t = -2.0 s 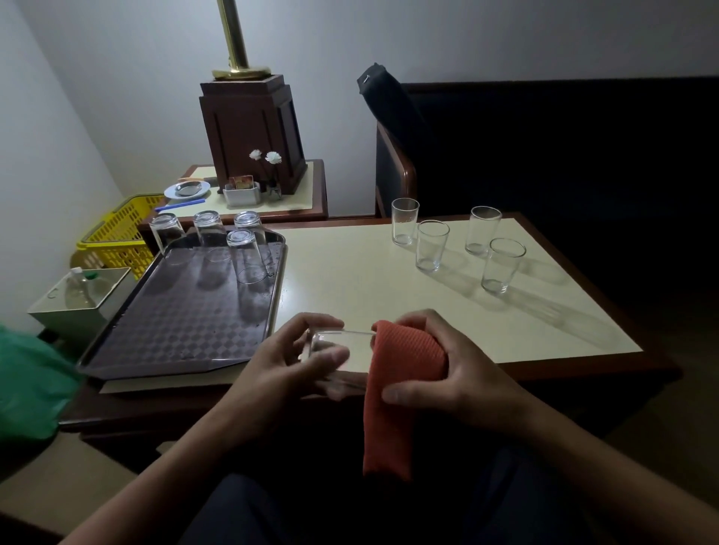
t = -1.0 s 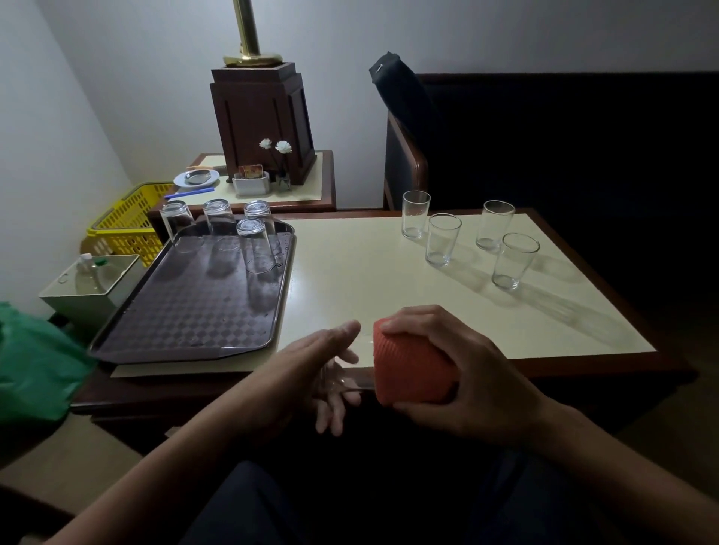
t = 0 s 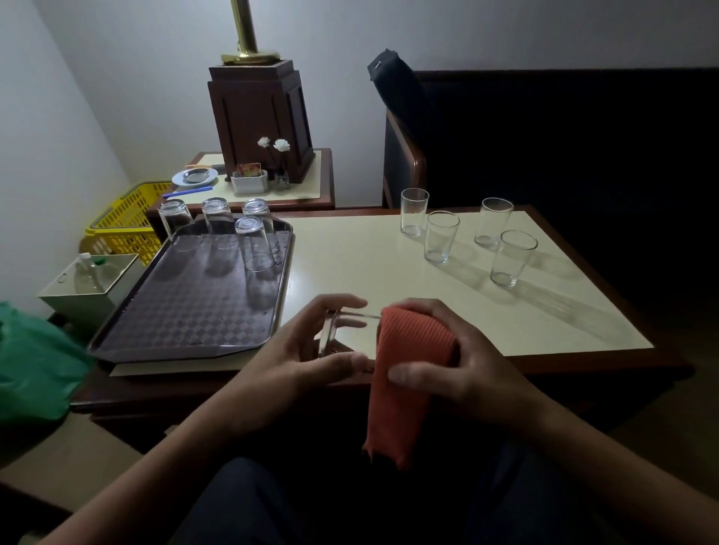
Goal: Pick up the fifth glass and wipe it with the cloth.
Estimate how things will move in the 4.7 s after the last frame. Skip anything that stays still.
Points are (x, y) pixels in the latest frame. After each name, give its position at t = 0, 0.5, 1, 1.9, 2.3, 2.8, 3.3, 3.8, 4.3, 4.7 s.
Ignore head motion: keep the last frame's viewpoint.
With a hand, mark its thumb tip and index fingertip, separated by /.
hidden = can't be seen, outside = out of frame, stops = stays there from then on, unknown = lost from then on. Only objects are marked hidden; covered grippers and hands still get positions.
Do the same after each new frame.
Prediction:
clear drinking glass: (368, 344) (366, 349) (358, 363) (355, 388) (342, 337) (357, 360) (360, 343) (367, 366) (368, 350) (384, 355)
orange-red cloth: (407, 371) (405, 368) (430, 365) (407, 386) (390, 386) (375, 329) (418, 358) (396, 374) (394, 356) (417, 355)
left hand: (361, 355)/(363, 313) (350, 358)/(360, 318) (347, 330)/(364, 347) (359, 333)/(354, 387) (330, 307)/(347, 327) (373, 366)/(382, 350) (353, 381)/(346, 327) (352, 318)/(361, 342) (356, 316)/(346, 320) (381, 361)/(363, 319)
right hand: (394, 380)/(392, 310) (391, 377)/(391, 315) (405, 347)/(387, 331) (400, 371)/(392, 350) (394, 362)/(404, 368) (382, 362)/(365, 339) (416, 310)/(383, 332) (374, 419)/(365, 354) (376, 391)/(358, 323) (400, 333)/(384, 330)

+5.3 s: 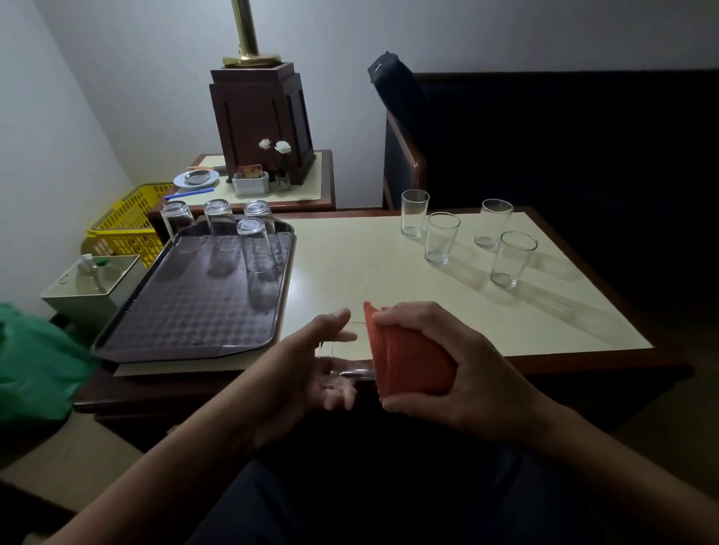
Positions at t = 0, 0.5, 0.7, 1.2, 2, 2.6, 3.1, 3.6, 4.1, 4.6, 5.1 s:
clear drinking glass: (368, 352) (370, 354) (378, 351) (370, 348) (382, 352) (384, 355) (355, 339) (358, 347) (339, 350) stops
orange-red cloth: (408, 357) (415, 354) (422, 347) (413, 354) (424, 334) (424, 345) (405, 334) (386, 359) (393, 388) (398, 357) (387, 391)
left hand: (360, 320)/(364, 339) (364, 327)/(367, 345) (370, 361)/(366, 313) (363, 331)/(360, 331) (387, 358)/(370, 326) (390, 398)/(368, 329) (351, 326)/(345, 344) (360, 331)/(372, 353) (354, 321)/(365, 332) (340, 317)/(363, 335) (354, 316)/(364, 332)
right hand: (387, 408)/(378, 318) (391, 396)/(386, 315) (399, 368)/(387, 316) (387, 400)/(381, 315) (441, 297)/(390, 324) (425, 321)/(377, 361) (422, 341)/(404, 300) (392, 366)/(384, 334) (397, 378)/(389, 360) (402, 347)/(396, 323) (392, 393)/(380, 374)

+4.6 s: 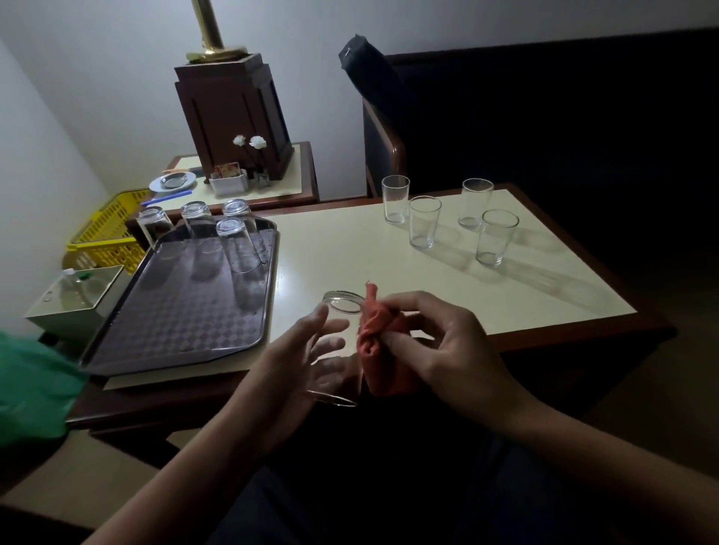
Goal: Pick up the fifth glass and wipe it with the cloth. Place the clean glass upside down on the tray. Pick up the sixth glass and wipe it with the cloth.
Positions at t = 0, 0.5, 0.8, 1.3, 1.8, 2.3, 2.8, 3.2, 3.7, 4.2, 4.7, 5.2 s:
clear drinking glass: (337, 348) (334, 346) (349, 359) (335, 355) (350, 333) (257, 295) (187, 279) (198, 254) stops
clear drinking glass: (424, 222) (424, 222) (424, 222) (424, 222) (424, 222) (424, 222) (424, 222) (424, 222) (424, 222) (424, 221) (423, 240) (352, 256)
orange-red cloth: (382, 345) (373, 380) (389, 352) (378, 358) (401, 369) (391, 307) (323, 292) (323, 281) (379, 265) (497, 252) (454, 222) (374, 254)
left hand: (321, 311)/(349, 326) (335, 309)/(349, 324) (346, 318)/(367, 340) (330, 325)/(339, 334) (345, 372)/(326, 312) (257, 300)/(229, 290) (199, 269)/(172, 246) (206, 245)/(175, 229) (298, 232)/(288, 215) (442, 233)/(416, 211) (443, 266)/(431, 221) (356, 297)/(360, 242)
right hand: (386, 335)/(378, 312) (378, 381)/(365, 363) (390, 336)/(378, 318) (382, 350)/(356, 315) (375, 349)/(361, 369) (399, 273)/(375, 296) (325, 277)/(315, 271) (325, 269)/(316, 263) (380, 259)/(374, 246) (499, 242)/(494, 226) (450, 220)/(462, 203) (395, 259)/(393, 236)

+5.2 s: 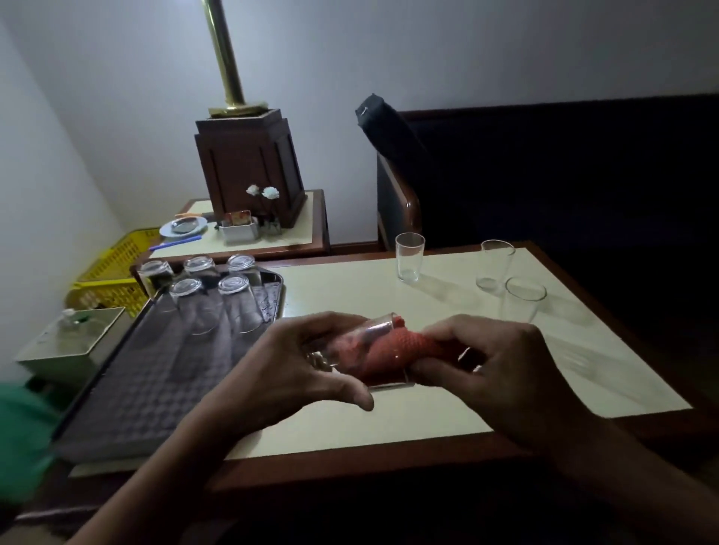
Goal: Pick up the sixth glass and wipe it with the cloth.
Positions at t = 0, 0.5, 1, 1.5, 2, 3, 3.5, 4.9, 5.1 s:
clear drinking glass: (363, 354) (350, 411) (366, 406) (350, 431) (352, 432) (358, 409) (353, 420) (354, 447) (321, 428)
orange-red cloth: (390, 353) (346, 403) (352, 413) (340, 433) (348, 438) (359, 416) (347, 433) (387, 446) (426, 362)
left hand: (367, 410)/(373, 333) (371, 471)/(365, 366) (345, 422)/(353, 386) (331, 437)/(340, 412) (326, 440)/(329, 398) (332, 435)/(343, 397) (328, 408)/(354, 411) (346, 498)/(343, 418) (320, 462)/(312, 401)
right hand: (414, 361)/(412, 332) (394, 486)/(340, 383) (396, 444)/(356, 395) (381, 453)/(337, 415) (381, 485)/(342, 424) (406, 440)/(372, 395) (398, 467)/(362, 418) (405, 460)/(387, 444) (454, 368)/(436, 375)

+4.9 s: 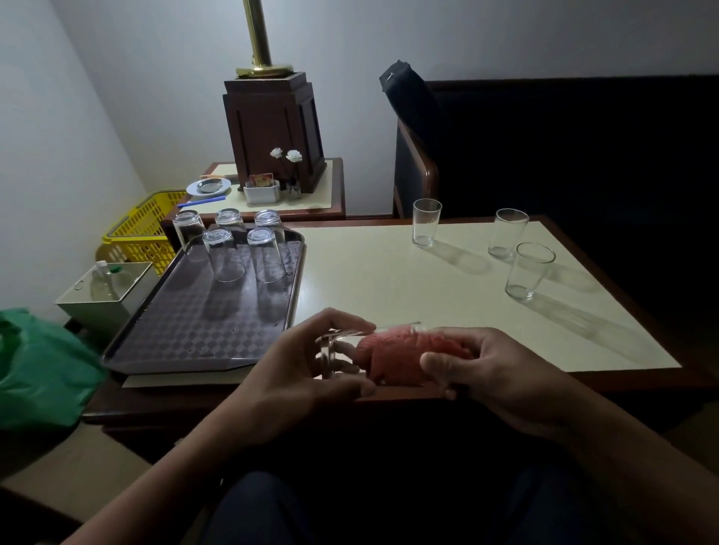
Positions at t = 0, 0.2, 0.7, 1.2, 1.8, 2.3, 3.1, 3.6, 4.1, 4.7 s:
clear drinking glass: (376, 355) (348, 341) (370, 383) (379, 367) (379, 370) (342, 349) (364, 364) (359, 372) (356, 365) (353, 362)
orange-red cloth: (404, 355) (440, 296) (426, 362) (411, 404) (414, 388) (434, 337) (411, 376) (391, 373) (413, 356) (388, 394)
left hand: (368, 392)/(367, 334) (347, 366)/(340, 322) (358, 355)/(371, 368) (361, 406)/(373, 352) (383, 392)/(381, 324) (348, 333)/(336, 348) (358, 347)/(379, 349) (350, 329)/(375, 349) (351, 316)/(372, 339) (332, 318)/(365, 342)
right hand: (420, 363)/(404, 357) (465, 301)/(449, 308) (417, 376)/(422, 340) (407, 375)/(392, 364) (404, 364)/(402, 356) (453, 316)/(440, 310) (407, 388)/(402, 356) (394, 389)/(388, 357) (407, 368)/(408, 334) (389, 405)/(383, 379)

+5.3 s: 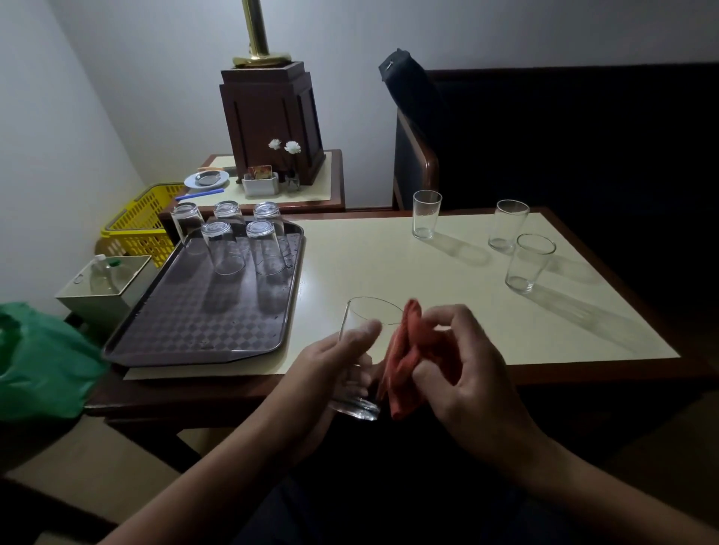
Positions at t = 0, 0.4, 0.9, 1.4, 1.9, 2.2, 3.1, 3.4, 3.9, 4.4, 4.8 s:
clear drinking glass: (364, 358) (358, 356) (343, 338) (347, 322) (349, 344) (355, 333) (366, 349) (373, 353) (374, 367) (384, 356) (385, 337)
orange-red cloth: (413, 357) (405, 360) (410, 353) (390, 380) (408, 354) (395, 372) (389, 341) (416, 348) (387, 366) (429, 351) (437, 344)
left hand: (381, 319)/(378, 342) (368, 322)/(374, 345) (341, 324)/(335, 309) (344, 317)/(325, 288) (349, 318)/(350, 333) (355, 330)/(335, 306) (352, 312)/(347, 330) (365, 367)/(351, 320) (356, 313)/(361, 346) (375, 332)/(378, 342) (370, 334)/(366, 318)
right hand: (413, 359)/(418, 335) (407, 363)/(406, 336) (419, 350)/(399, 310) (401, 358)/(386, 347) (402, 354)/(389, 303) (411, 332)/(386, 314) (394, 397)/(366, 371) (404, 372)/(387, 302) (380, 395)/(356, 363) (394, 375)/(392, 315) (399, 361)/(402, 307)

